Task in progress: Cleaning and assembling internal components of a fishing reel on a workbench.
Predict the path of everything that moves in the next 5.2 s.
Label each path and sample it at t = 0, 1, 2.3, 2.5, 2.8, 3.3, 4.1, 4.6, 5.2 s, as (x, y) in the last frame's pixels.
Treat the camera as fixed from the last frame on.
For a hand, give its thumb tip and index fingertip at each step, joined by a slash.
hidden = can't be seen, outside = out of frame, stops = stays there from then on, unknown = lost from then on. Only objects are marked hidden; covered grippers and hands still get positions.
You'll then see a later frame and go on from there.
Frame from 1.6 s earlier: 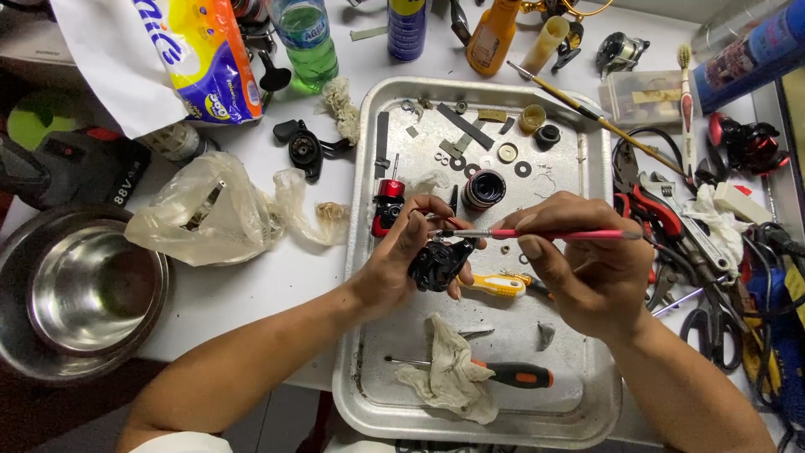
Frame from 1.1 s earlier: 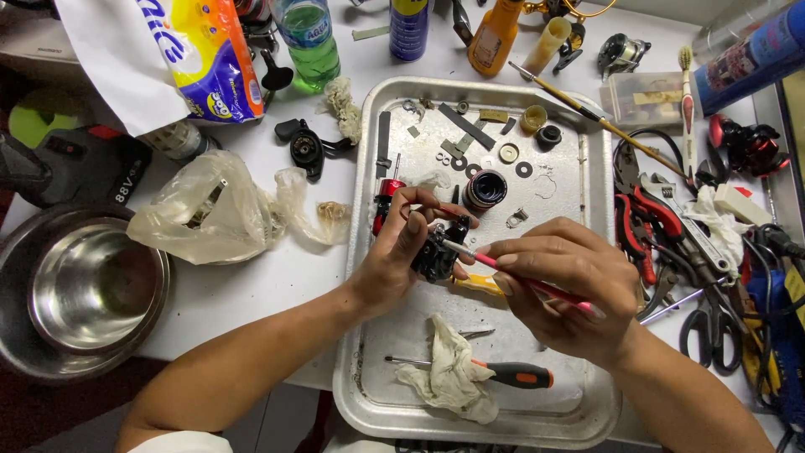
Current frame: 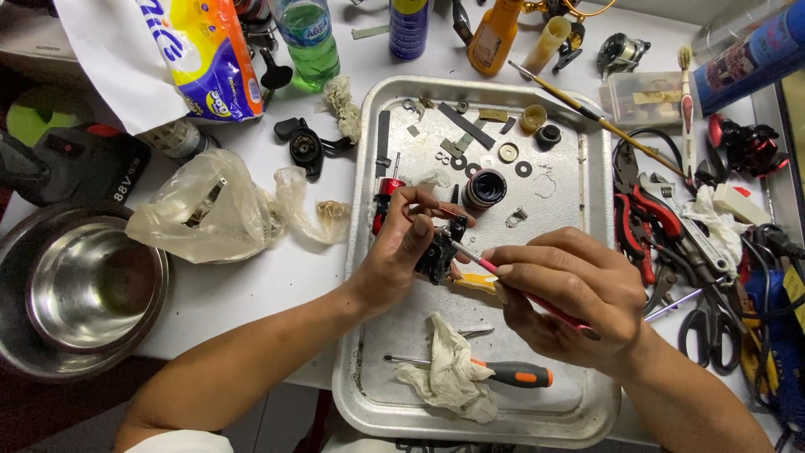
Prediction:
pink-handled small brush: (522, 289) (531, 283) (522, 309) (522, 310) (522, 309) (572, 281) (575, 192) (554, 199) (501, 186)
black reel rotor with red bail wire: (438, 250) (440, 256) (441, 249) (442, 250) (441, 246) (440, 245) (420, 224) stops
left hand: (423, 226)/(434, 206) (423, 227)/(441, 210) (429, 238)/(440, 205) (431, 239)/(442, 206) (434, 238)/(438, 202) (428, 231)/(437, 202) (390, 198)/(410, 181) stops
right hand: (502, 286)/(506, 269) (513, 274)/(514, 267) (506, 307)/(499, 291) (506, 302)/(495, 289) (507, 307)/(502, 290) (555, 273)/(548, 271) (565, 196)/(577, 182) (545, 195)/(539, 178) (499, 190)/(495, 179)

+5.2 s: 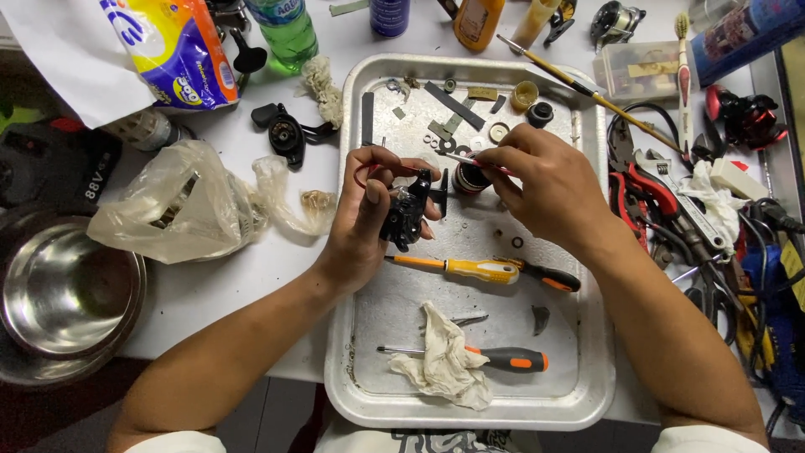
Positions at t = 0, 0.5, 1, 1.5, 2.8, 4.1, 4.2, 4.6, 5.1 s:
black reel rotor with red bail wire: (406, 213) (405, 213) (404, 212) (410, 217) (422, 229) (417, 227) (417, 228) (412, 214) (409, 213)
tiny silver metal part: hidden hidden (463, 225) hidden (436, 221) (437, 226) (437, 226) (426, 208) hidden
left hand: (366, 186)/(394, 162) (369, 185)/(394, 162) (364, 185)/(392, 160) (377, 191)/(397, 164) (405, 211)/(410, 178) (422, 224)/(410, 180) (422, 225)/(410, 179) (402, 209)/(399, 170) (394, 199)/(395, 168)
right hand: (489, 171)/(484, 160) (490, 170)/(489, 153) (486, 195)/(488, 195) (472, 230)/(477, 233) (453, 223)/(440, 225) (444, 227)/(437, 224) (444, 227)/(438, 224) (519, 158)/(527, 170) (503, 178)/(506, 163)

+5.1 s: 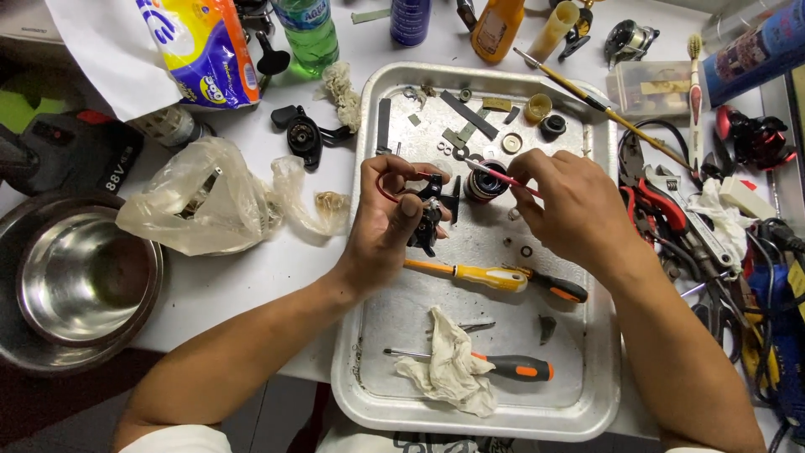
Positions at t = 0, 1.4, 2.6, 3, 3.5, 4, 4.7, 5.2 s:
pink-handled small brush: (506, 179) (567, 204) (568, 218) (567, 240) (567, 243) (557, 261) (568, 264) (566, 264)
black reel rotor with red bail wire: (425, 219) (436, 237) stops
left hand: (413, 204)/(413, 174) (447, 232)/(440, 191) stops
right hand: (515, 189)/(519, 174) (570, 210)/(553, 200) (561, 228)/(550, 212) (552, 242)/(543, 231) (555, 244)/(544, 235) (537, 262)/(535, 251) (553, 262)/(545, 256) (551, 263)/(541, 253)

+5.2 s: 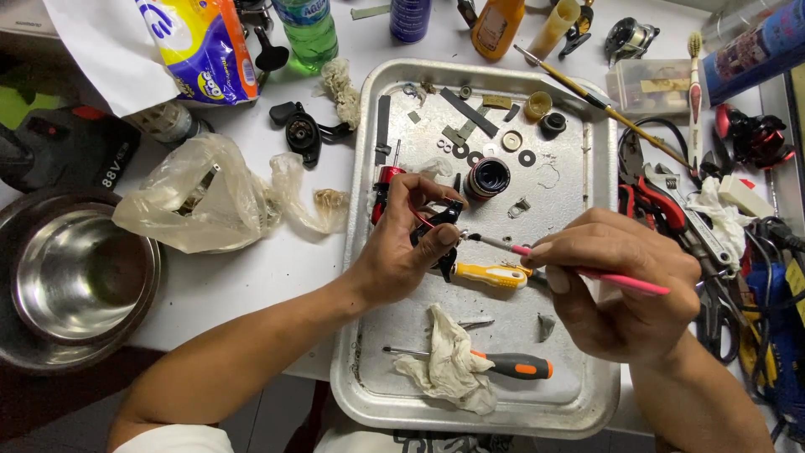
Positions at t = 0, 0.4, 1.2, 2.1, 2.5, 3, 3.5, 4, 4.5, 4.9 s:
pink-handled small brush: (570, 263) (580, 258) (553, 145) (499, 175) (503, 175) stops
black reel rotor with red bail wire: (439, 235) (439, 235) (433, 223) (431, 223) (433, 224) (432, 230) (427, 241) (438, 255) (434, 267) (430, 241)
small metal bearing: (507, 241) (507, 241) (507, 241) (507, 241) (507, 241) (507, 241) (510, 242) (518, 246) (522, 250) (526, 244)
left hand: (452, 232)/(441, 193) (451, 232)/(442, 193) (425, 196)/(431, 182) (413, 194)/(423, 175) (416, 194)/(424, 177) (411, 205)/(433, 185) (391, 185)/(441, 184) (412, 195)/(458, 204) (409, 207)/(470, 217) (394, 180)/(443, 186)
right hand: (552, 262)/(542, 252) (566, 253)/(555, 247) (572, 179)/(549, 159) (506, 186)/(513, 172) (510, 191)/(524, 170) (540, 234)/(552, 227) (510, 248)/(512, 233) (522, 257)/(517, 245) (532, 251)/(515, 247) (535, 247)/(518, 244)

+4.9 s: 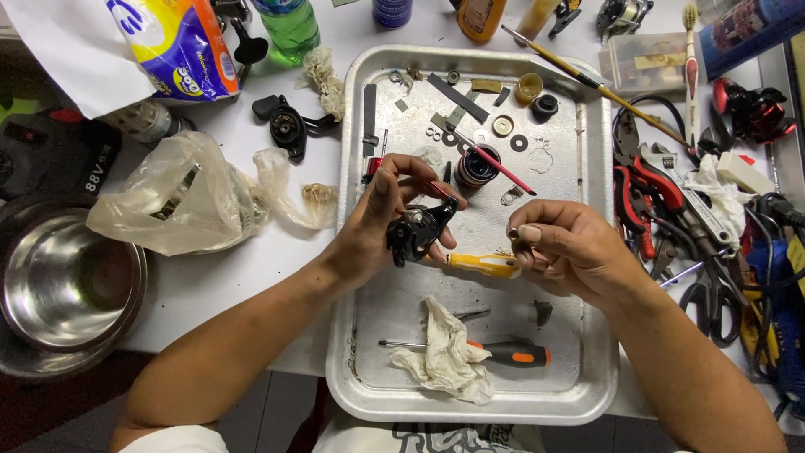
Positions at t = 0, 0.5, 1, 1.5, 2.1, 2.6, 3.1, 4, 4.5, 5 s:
black reel rotor with red bail wire: (418, 233) (438, 236) (446, 238) (446, 225) (450, 235) (462, 243) stops
yellow-handled screwdriver: (467, 262) (467, 262) (467, 262) (467, 262) (466, 289) (474, 290) stops
small metal bearing: (513, 233) (522, 225) (510, 233) (499, 244) (486, 313) (507, 256) (510, 247) (520, 239) (516, 242) (515, 233)
small white tissue: (428, 156) (428, 156) (428, 156) (428, 156) (428, 156) (428, 156) (422, 154) (413, 152) (410, 131) (427, 173)
red and black reel body: (371, 176) (371, 176) (371, 176) (371, 176) (371, 176) (371, 176) (385, 185) (408, 201) (409, 185) (409, 185)
left hand: (376, 172)/(429, 175) (464, 288)/(446, 179) (469, 280)/(463, 204) (472, 261)/(463, 185) (464, 274)/(466, 201) (430, 274)/(470, 201) (423, 172)/(422, 151) (406, 122)/(409, 117) (408, 108)/(405, 91) (429, 126)/(422, 101)
right hand: (528, 234)/(510, 232) (534, 222)/(521, 219) (516, 234)/(506, 228) (507, 251)/(501, 239) (495, 323)/(488, 319) (522, 263)/(506, 256) (524, 244)/(504, 243) (529, 238)/(513, 236) (528, 243)/(514, 241) (526, 235)/(516, 230)

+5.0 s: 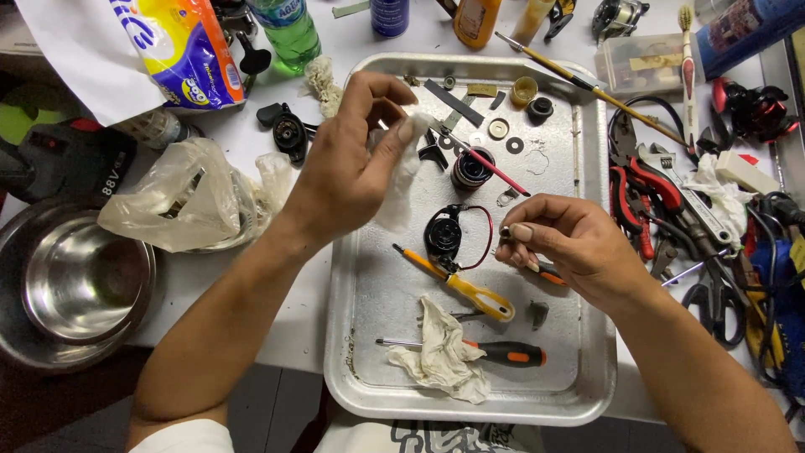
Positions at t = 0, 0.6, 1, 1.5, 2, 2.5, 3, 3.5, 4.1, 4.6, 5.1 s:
small metal bearing: (504, 232) hidden hidden hidden hidden hidden (494, 252) stops
small white tissue: (405, 170) (501, 231) (500, 224) (495, 240) (493, 259) (494, 259) (490, 257) (508, 256) (519, 273) (514, 262) (513, 262)
left hand: (415, 127)/(409, 104) (467, 213)/(500, 211) (481, 240)/(473, 218) (460, 229)/(446, 218) (476, 248)/(462, 237) (479, 257)/(470, 233) (471, 253)/(471, 232) (481, 271)/(490, 246) (485, 265)/(492, 245) (491, 267)/(499, 237) (487, 266)/(491, 240)
right hand: (517, 233)/(508, 229) (529, 219)/(518, 210) (501, 239)/(506, 225) (489, 259)/(496, 213) (483, 269)/(496, 252) (500, 259)/(499, 242) (501, 269)/(508, 259) (505, 273)/(510, 263) (511, 258)/(518, 237) (512, 248)/(503, 255) (507, 255)/(494, 258)

